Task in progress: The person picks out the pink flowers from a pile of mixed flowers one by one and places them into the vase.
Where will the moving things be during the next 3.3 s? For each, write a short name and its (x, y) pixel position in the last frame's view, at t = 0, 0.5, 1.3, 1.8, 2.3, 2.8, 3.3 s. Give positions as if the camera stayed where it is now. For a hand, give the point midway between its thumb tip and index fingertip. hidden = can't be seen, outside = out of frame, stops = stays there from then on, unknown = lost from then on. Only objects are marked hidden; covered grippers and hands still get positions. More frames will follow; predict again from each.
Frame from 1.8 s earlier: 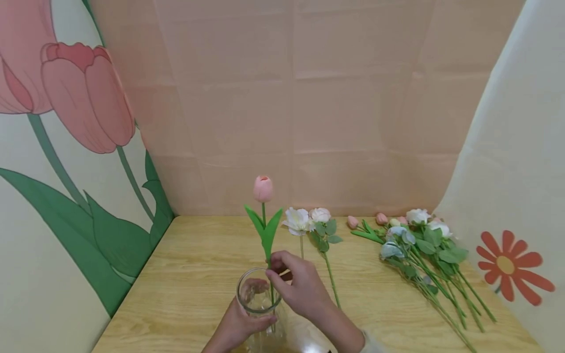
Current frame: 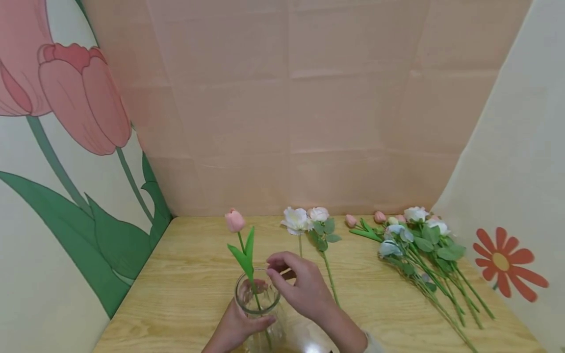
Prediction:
right hand: (281, 268) (295, 261) (327, 263) (352, 265) (379, 270) (403, 274) (423, 282)

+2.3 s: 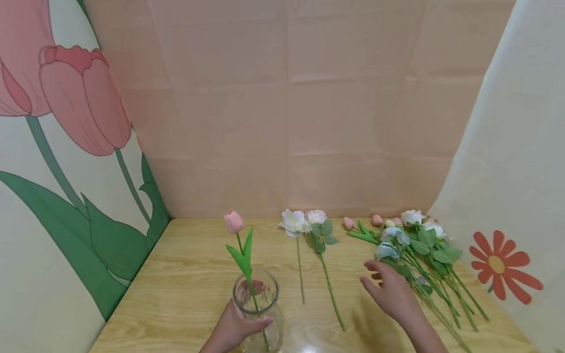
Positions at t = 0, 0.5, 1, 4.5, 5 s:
right hand: (376, 272) (400, 276) (419, 283) unknown

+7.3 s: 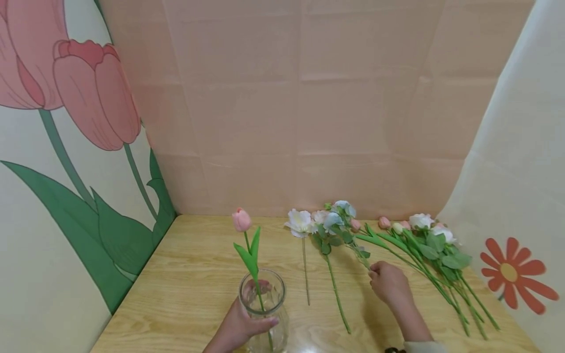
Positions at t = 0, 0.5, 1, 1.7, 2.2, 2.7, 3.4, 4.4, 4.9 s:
pale blue flower stem: (347, 238) (337, 240) (332, 243) (329, 247) (328, 250) stops
right hand: (385, 270) (371, 269) (364, 272) (354, 276) (351, 276) (352, 276) (364, 273) (385, 275) (396, 275)

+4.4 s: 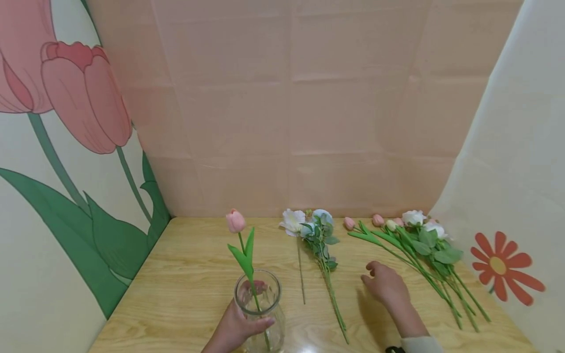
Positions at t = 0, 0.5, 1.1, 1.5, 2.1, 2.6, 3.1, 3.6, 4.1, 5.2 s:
right hand: (379, 271) (389, 272) (397, 273) (403, 272) (412, 267) (415, 263) (414, 263) (416, 262) (417, 267) (410, 266)

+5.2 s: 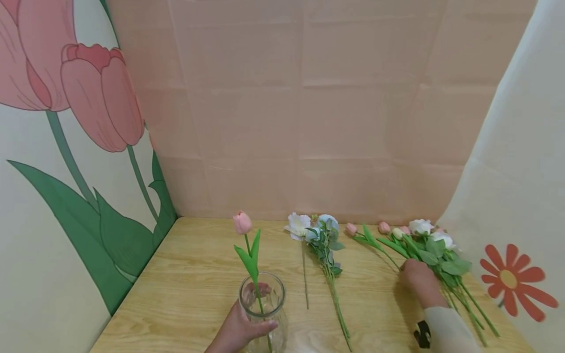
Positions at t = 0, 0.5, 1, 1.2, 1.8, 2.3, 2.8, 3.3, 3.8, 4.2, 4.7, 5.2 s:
pink tulip: (379, 248) (380, 245) (382, 242) (381, 241) (378, 238) (372, 242) (369, 242) (365, 239) (360, 236) (356, 234) (346, 230) (337, 224)

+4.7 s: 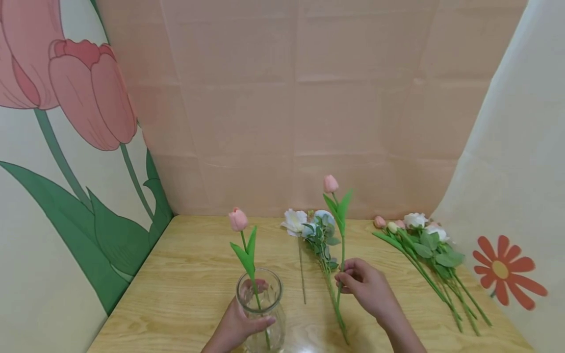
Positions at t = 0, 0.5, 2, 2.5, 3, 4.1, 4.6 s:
pink tulip: (342, 226) (333, 220) (319, 203) (312, 201) (303, 208) (287, 226) (293, 252)
right hand: (353, 273) (343, 271) (318, 255) (308, 251) (300, 260) (292, 278) (287, 285)

